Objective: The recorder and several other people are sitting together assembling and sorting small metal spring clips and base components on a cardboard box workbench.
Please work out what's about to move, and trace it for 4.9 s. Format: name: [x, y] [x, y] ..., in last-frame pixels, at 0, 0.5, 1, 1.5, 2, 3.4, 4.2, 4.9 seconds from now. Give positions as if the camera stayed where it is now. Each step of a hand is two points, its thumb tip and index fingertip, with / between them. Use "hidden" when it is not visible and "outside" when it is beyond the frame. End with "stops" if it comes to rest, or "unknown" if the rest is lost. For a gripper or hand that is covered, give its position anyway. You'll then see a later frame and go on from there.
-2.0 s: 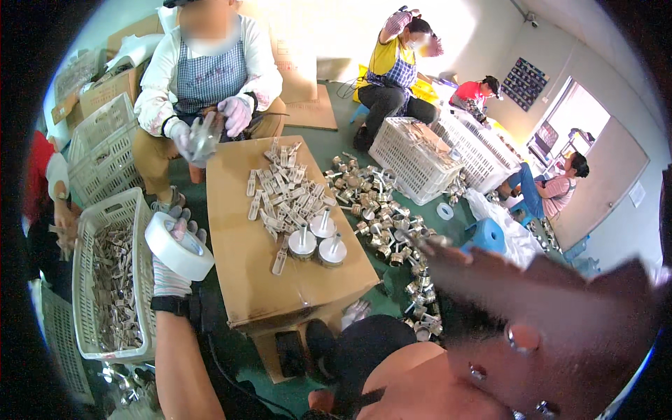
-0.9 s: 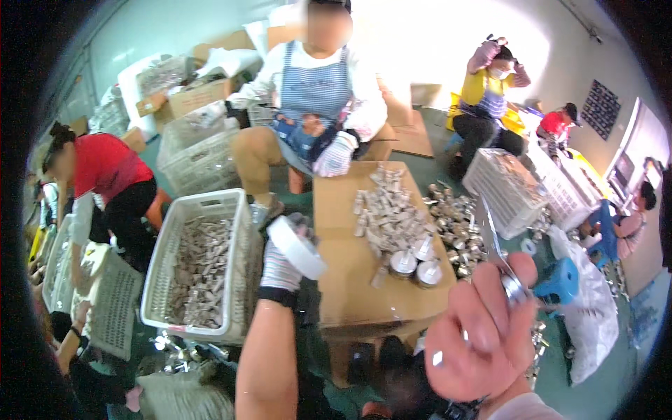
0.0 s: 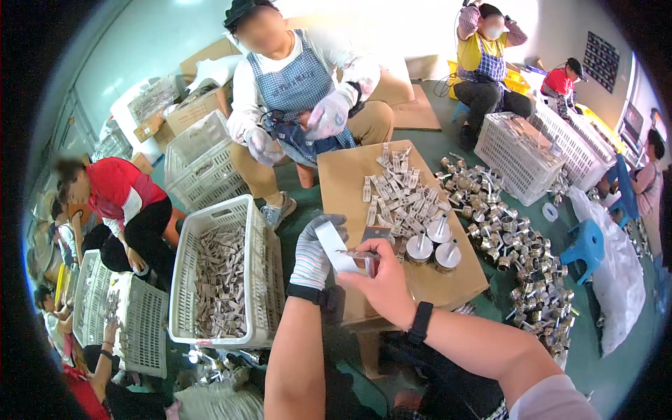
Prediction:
white tape roll: [337, 250] [339, 249] [339, 249] [335, 249] [337, 271] [356, 342] [359, 351] [355, 348]
serrated metal cutter blade: [360, 255] [364, 256] [364, 259] [362, 260] [361, 284] [382, 356] [384, 368] [381, 365]
left hand: [328, 228]/[332, 221] [330, 225]/[336, 220] [322, 223]/[331, 218] [318, 220]/[327, 215] [333, 248]/[343, 246] [358, 329]/[357, 320] [357, 327]/[362, 324] [352, 325]/[356, 321]
right hand: [343, 279]/[361, 255] [346, 277]/[362, 253] [345, 277]/[362, 250] [344, 279]/[360, 251] [346, 318]/[353, 293] [365, 373]/[375, 359] [364, 380]/[377, 369] [364, 375]/[375, 365]

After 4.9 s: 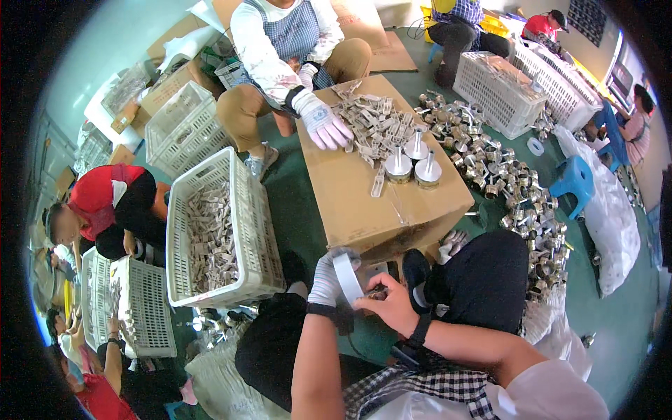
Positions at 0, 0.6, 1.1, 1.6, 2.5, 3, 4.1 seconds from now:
serrated metal cutter blade: [376, 292] [376, 205] [367, 209] stops
left hand: [343, 256]/[347, 252] [346, 259]/[350, 255] [339, 259]/[349, 260] [345, 265]/[354, 266] [341, 257]/[348, 257] stops
right hand: [360, 305]/[370, 293] [396, 237]/[384, 225] [377, 235]/[375, 229] [385, 237]/[382, 231] [380, 233]/[380, 229] stops

